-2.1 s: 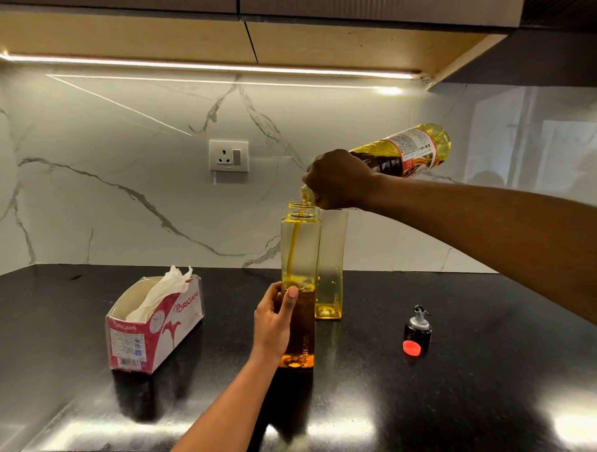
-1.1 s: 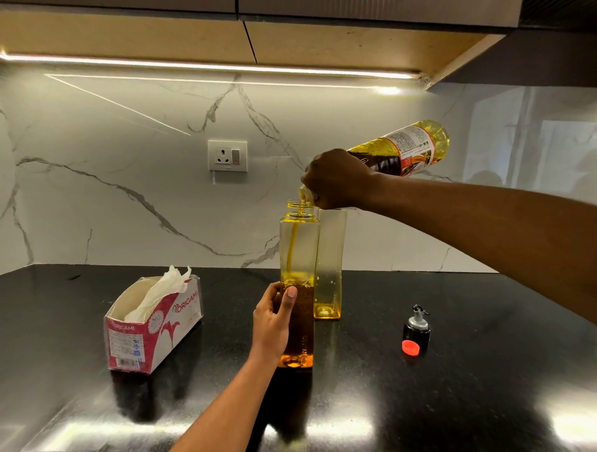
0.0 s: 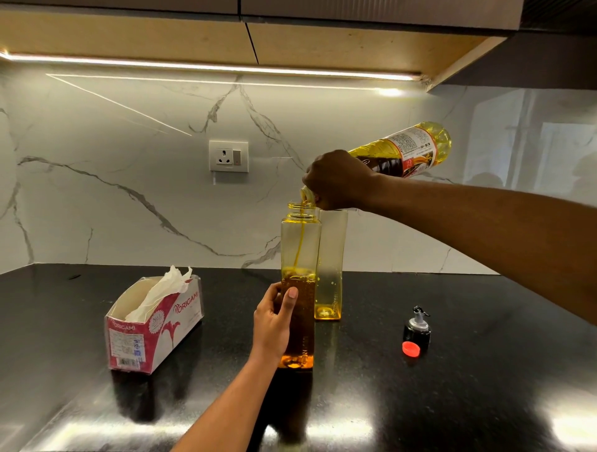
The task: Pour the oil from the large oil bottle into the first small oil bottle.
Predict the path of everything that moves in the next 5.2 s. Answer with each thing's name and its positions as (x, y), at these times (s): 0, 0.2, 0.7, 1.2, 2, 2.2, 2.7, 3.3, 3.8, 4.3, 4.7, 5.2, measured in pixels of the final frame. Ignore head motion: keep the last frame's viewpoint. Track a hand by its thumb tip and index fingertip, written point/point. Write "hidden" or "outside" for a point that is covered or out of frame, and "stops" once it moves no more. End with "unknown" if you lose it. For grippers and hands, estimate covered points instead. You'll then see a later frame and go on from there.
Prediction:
large labelled plastic oil bottle: (392, 156) (392, 157) (394, 157) (397, 162) (374, 217) (379, 222) (380, 237) (381, 239) (384, 240) (384, 240) (375, 255) (371, 273)
right hand: (310, 188)/(320, 184) (311, 188)/(320, 185) (311, 188)/(319, 185) (314, 187)/(323, 185) (310, 203)/(319, 190) (311, 205)/(321, 191) (312, 209)/(329, 202) (313, 203)/(333, 196) (318, 213)/(336, 205) (349, 181)/(362, 186) (362, 193)/(363, 200) (358, 212)/(357, 218)

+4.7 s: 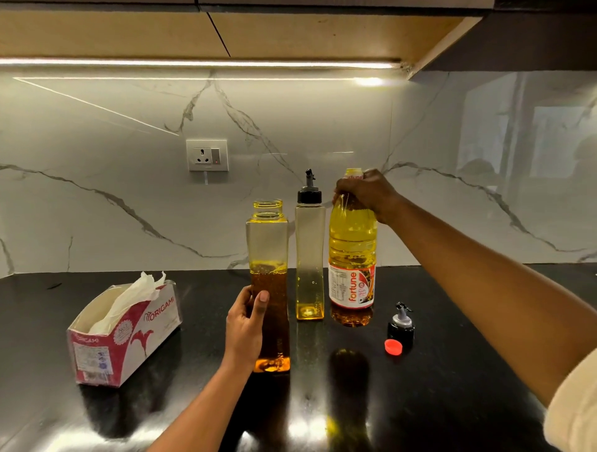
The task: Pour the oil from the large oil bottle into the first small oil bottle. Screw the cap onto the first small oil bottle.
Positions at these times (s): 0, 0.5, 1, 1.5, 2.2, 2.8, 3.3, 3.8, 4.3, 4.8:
large labelled plastic oil bottle: (353, 252) (350, 271) (348, 275) (348, 275) (344, 279) stops
black pour spout cap: (401, 329) (401, 329) (401, 329) (401, 329) (401, 329) (418, 273) (283, 172) (263, 192) (262, 192) (265, 196)
right hand: (336, 188)/(337, 195) (334, 208)/(333, 214) (330, 219)/(327, 221) (357, 206)/(338, 202) (391, 317)/(415, 281) (391, 281)/(411, 262) (266, 181)/(278, 160) (267, 206)/(255, 182) (250, 210)/(256, 178) (302, 154)/(286, 177)

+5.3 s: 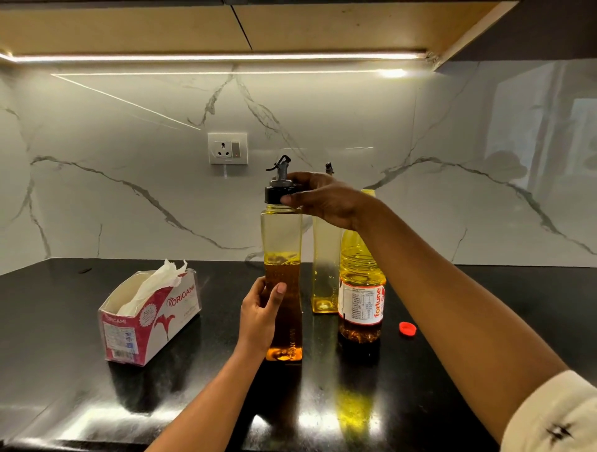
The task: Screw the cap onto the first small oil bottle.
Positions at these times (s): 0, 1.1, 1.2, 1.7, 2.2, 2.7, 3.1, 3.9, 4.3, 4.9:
right hand: (287, 203)/(277, 186) (264, 199)/(278, 184) (255, 203)/(285, 176) (262, 204)/(283, 179) (262, 199)/(281, 180) (262, 191)/(282, 174) (262, 199)/(287, 184) (284, 198)/(278, 189) (277, 192)/(271, 184) (277, 191)/(278, 187)

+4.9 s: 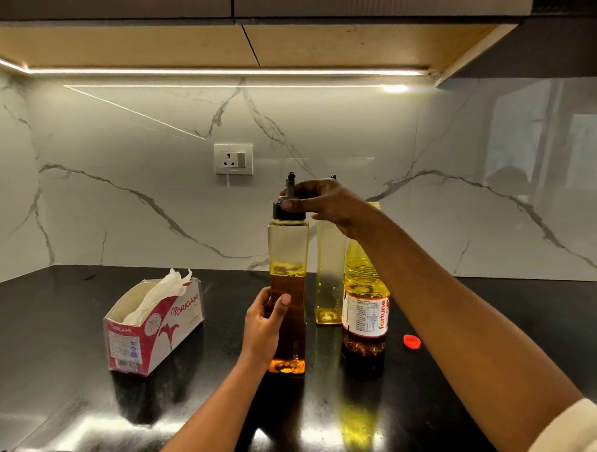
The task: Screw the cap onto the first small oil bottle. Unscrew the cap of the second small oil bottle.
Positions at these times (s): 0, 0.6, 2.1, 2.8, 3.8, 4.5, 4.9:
clear square oil dispenser bottle: (287, 292) (289, 291) (295, 291) (280, 285) (260, 267) stops
black pour spout cap: (289, 204) (288, 199) (291, 199) (278, 203) (261, 199) stops
clear square oil dispenser bottle: (330, 267) (330, 267) (330, 267) (330, 267) (330, 267) (326, 264) (318, 271)
black pour spout cap: (334, 177) (334, 177) (334, 177) (334, 177) (334, 177) (324, 200) (320, 201)
left hand: (293, 298)/(290, 291) (295, 298)/(289, 290) (306, 307)/(292, 288) (284, 300)/(275, 282) (274, 300)/(249, 268) (271, 305)/(248, 268) (260, 300)/(237, 271)
right hand: (284, 203)/(284, 199) (267, 209)/(277, 200) (268, 211)/(274, 205) (266, 240)/(286, 212) (281, 243)/(318, 215) (308, 283)/(344, 274) (299, 300)/(328, 280)

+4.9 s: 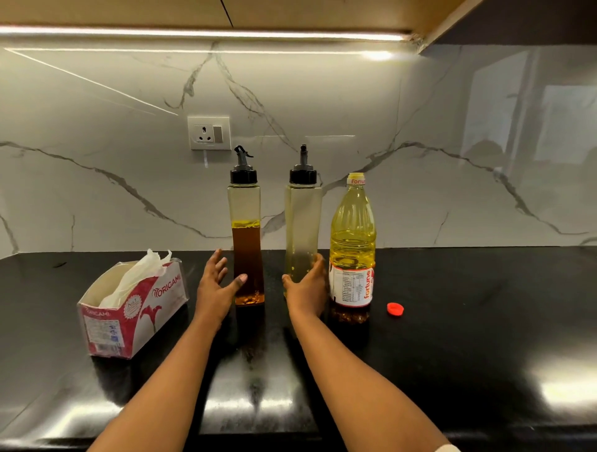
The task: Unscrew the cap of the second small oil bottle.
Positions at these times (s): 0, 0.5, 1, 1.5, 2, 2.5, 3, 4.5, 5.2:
clear square oil dispenser bottle: (303, 244) (303, 265) (304, 266) (303, 267) (302, 267) (302, 267) (301, 269) (290, 280) (291, 274)
black pour spout cap: (303, 171) (301, 175) (302, 175) (299, 171) (297, 172) (299, 171) (294, 170) (291, 182) (290, 177)
left hand: (245, 277)/(219, 249) (260, 275)/(256, 258) (301, 312)/(290, 272) (306, 320)/(291, 278) (304, 316)/(292, 277) (304, 316)/(292, 278) (307, 318)/(298, 284) (310, 312)/(296, 287) (313, 309)/(295, 281)
right hand: (285, 275)/(314, 254) (278, 310)/(316, 272) (328, 309)/(326, 275) (270, 171)/(288, 168) (276, 179)/(279, 182) (276, 179)/(277, 178) (275, 178)/(276, 177) (261, 140)/(274, 158) (270, 175)/(294, 167)

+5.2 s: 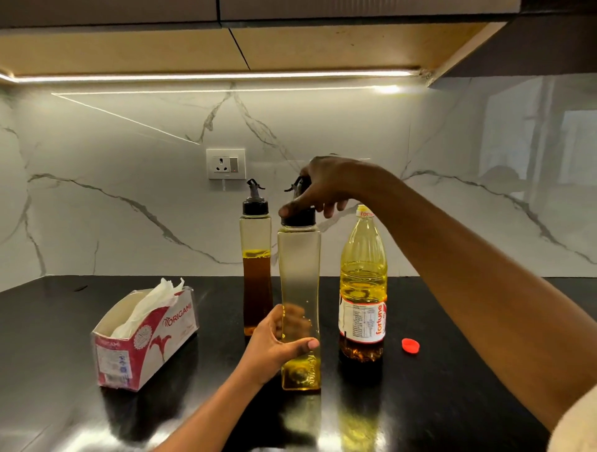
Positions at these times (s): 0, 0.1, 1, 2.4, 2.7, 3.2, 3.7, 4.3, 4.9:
right hand: (279, 210)/(302, 201) (285, 209)/(298, 200) (309, 216)/(292, 167) (293, 220)/(294, 194) (283, 218)/(299, 202) (303, 217)/(306, 195) (281, 216)/(293, 204) (289, 214)/(299, 201) (287, 217)/(290, 204)

